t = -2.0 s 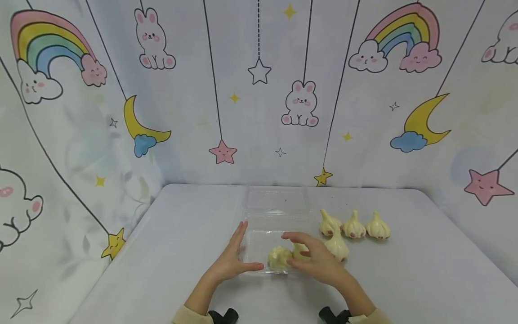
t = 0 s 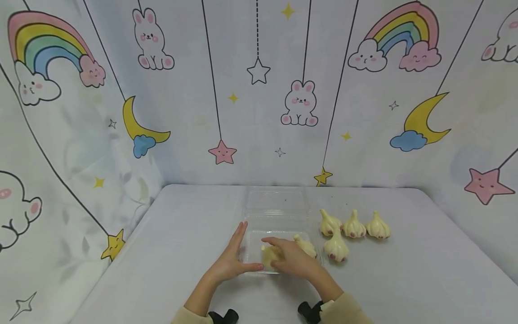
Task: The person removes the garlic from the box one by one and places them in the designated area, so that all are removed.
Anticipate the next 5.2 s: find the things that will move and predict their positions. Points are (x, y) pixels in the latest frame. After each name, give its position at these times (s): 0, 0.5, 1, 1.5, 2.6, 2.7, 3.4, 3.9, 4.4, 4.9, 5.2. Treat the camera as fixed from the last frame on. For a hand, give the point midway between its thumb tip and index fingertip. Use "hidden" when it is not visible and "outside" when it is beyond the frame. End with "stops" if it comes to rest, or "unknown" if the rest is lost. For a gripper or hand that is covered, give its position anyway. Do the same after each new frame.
pale yellow garlic bulb: (271, 256) (269, 252) (269, 250) (273, 245) (298, 236) (302, 235) (331, 227) (350, 228) (358, 229) (362, 238) (361, 242)
right hand: (268, 254) (266, 249) (265, 247) (268, 242) (298, 232) (302, 230) (331, 222) (350, 220) (360, 228) (362, 235) (362, 238)

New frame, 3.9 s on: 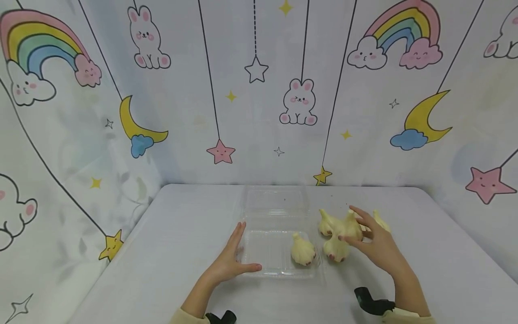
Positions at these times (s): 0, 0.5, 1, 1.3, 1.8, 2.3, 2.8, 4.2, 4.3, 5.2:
pale yellow garlic bulb: (349, 229) (357, 230) (362, 239) (360, 242) (357, 244) (355, 245) stops
right hand: (349, 221) (359, 228) (362, 236) (361, 238) (357, 240) (359, 239) (362, 235) (328, 230) (324, 231) (296, 244)

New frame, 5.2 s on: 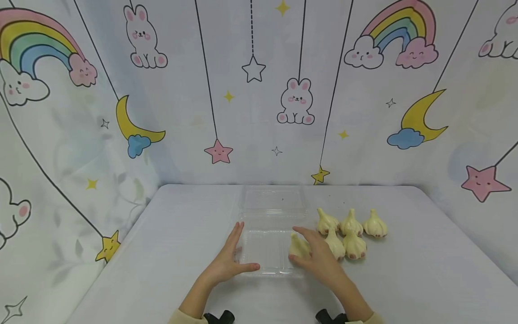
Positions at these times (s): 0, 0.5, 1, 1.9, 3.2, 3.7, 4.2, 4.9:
pale yellow garlic bulb: (299, 248) (296, 249) (285, 249) (288, 243) (321, 228) (350, 226) (367, 228) (380, 233)
right hand: (294, 243) (288, 247) (282, 247) (285, 240) (322, 224) (352, 220) (369, 221) (385, 231)

